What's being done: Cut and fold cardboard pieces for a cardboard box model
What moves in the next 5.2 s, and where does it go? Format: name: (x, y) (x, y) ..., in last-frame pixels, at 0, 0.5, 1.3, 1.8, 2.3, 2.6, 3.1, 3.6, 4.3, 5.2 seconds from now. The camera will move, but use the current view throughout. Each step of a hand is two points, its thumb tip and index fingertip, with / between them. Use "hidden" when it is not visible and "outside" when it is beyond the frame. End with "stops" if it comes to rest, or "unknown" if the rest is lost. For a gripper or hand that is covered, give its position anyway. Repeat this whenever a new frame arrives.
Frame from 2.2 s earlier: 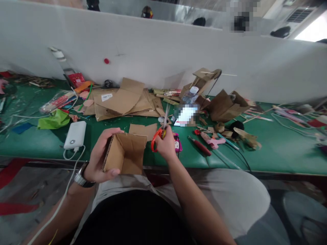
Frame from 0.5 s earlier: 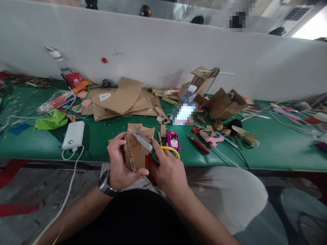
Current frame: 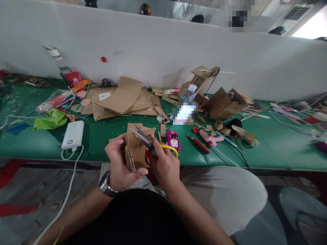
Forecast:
folded cardboard box model: (137, 150) (137, 150) (137, 151) (135, 151) (132, 152) (132, 152) (133, 152) (139, 158) (140, 159) (136, 164)
red and yellow scissors: (151, 146) (154, 152) (153, 152) (156, 156) (157, 157) (156, 158) (156, 156) (157, 154) (158, 155) (163, 175)
left hand: (148, 174)/(123, 140) (146, 174)/(122, 140) (150, 175)/(126, 142) (153, 176)/(128, 145) (153, 190)/(130, 150) (154, 191)/(130, 151) (154, 183)/(128, 148) (153, 193)/(130, 148) (150, 190)/(127, 145) (134, 203)/(127, 144)
right hand: (153, 154)/(152, 136) (156, 158)/(153, 141) (156, 160)/(152, 141) (156, 167)/(154, 145) (158, 167)/(157, 144) (158, 165)/(156, 144) (158, 165)/(155, 144) (160, 163)/(157, 143) (164, 162)/(159, 145) (171, 180)/(152, 185)

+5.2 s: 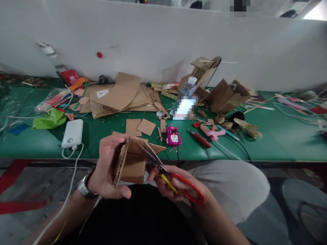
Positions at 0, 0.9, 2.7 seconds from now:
red and yellow scissors: (162, 170) (166, 173) (154, 114)
left hand: (132, 199)/(123, 140) (126, 205)/(124, 143) unknown
right hand: (170, 176)/(151, 181) (177, 175)/(159, 189) (146, 120)/(150, 114)

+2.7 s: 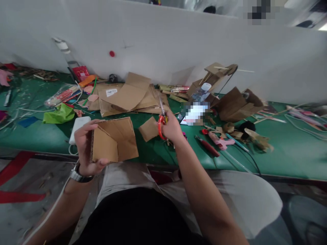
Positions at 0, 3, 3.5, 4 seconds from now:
folded cardboard box model: hidden (114, 126) (110, 134) (104, 128)
red and yellow scissors: (163, 118) (174, 133) hidden hidden
small cardboard square: (150, 129) (166, 128) (170, 130) (170, 130)
right hand: (155, 123)/(159, 117) (164, 134)/(171, 130) unknown

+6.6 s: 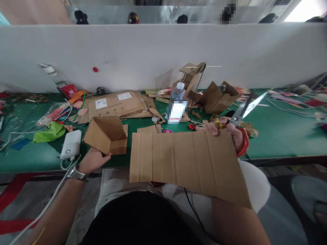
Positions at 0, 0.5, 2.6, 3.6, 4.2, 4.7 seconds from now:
folded cardboard box model: (107, 135) (101, 129) (98, 126) stops
red and yellow scissors: (236, 122) (220, 125) (210, 179) (156, 188) (147, 179) (144, 173)
long creased cardboard sheet: (186, 162) (176, 162) (140, 147) (139, 141) (141, 141) (142, 134)
left hand: (110, 153)/(109, 152) (105, 142)/(103, 142) (113, 165)/(116, 170) (117, 162)/(121, 157) (115, 160)/(119, 158) (115, 148)/(121, 150)
right hand: (227, 122)/(221, 125) (213, 125)/(209, 126) (197, 182)/(197, 179) (153, 195)/(154, 194) (143, 184)/(144, 184) (137, 173)/(139, 175)

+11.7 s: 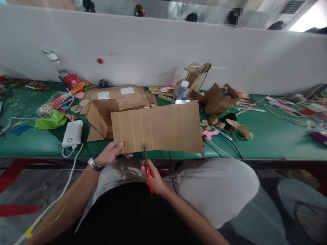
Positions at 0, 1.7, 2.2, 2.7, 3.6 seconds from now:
long creased cardboard sheet: (156, 129) (147, 132) (146, 133) (153, 133) (154, 131)
left hand: (124, 143)/(130, 147) (118, 146)/(120, 150) (120, 153)/(118, 154) (119, 144)/(122, 146) (122, 145)/(125, 155)
right hand: (140, 167)/(142, 169) (136, 180)/(138, 166) (140, 181)/(138, 167) (140, 181)/(138, 167) (141, 179)/(142, 169)

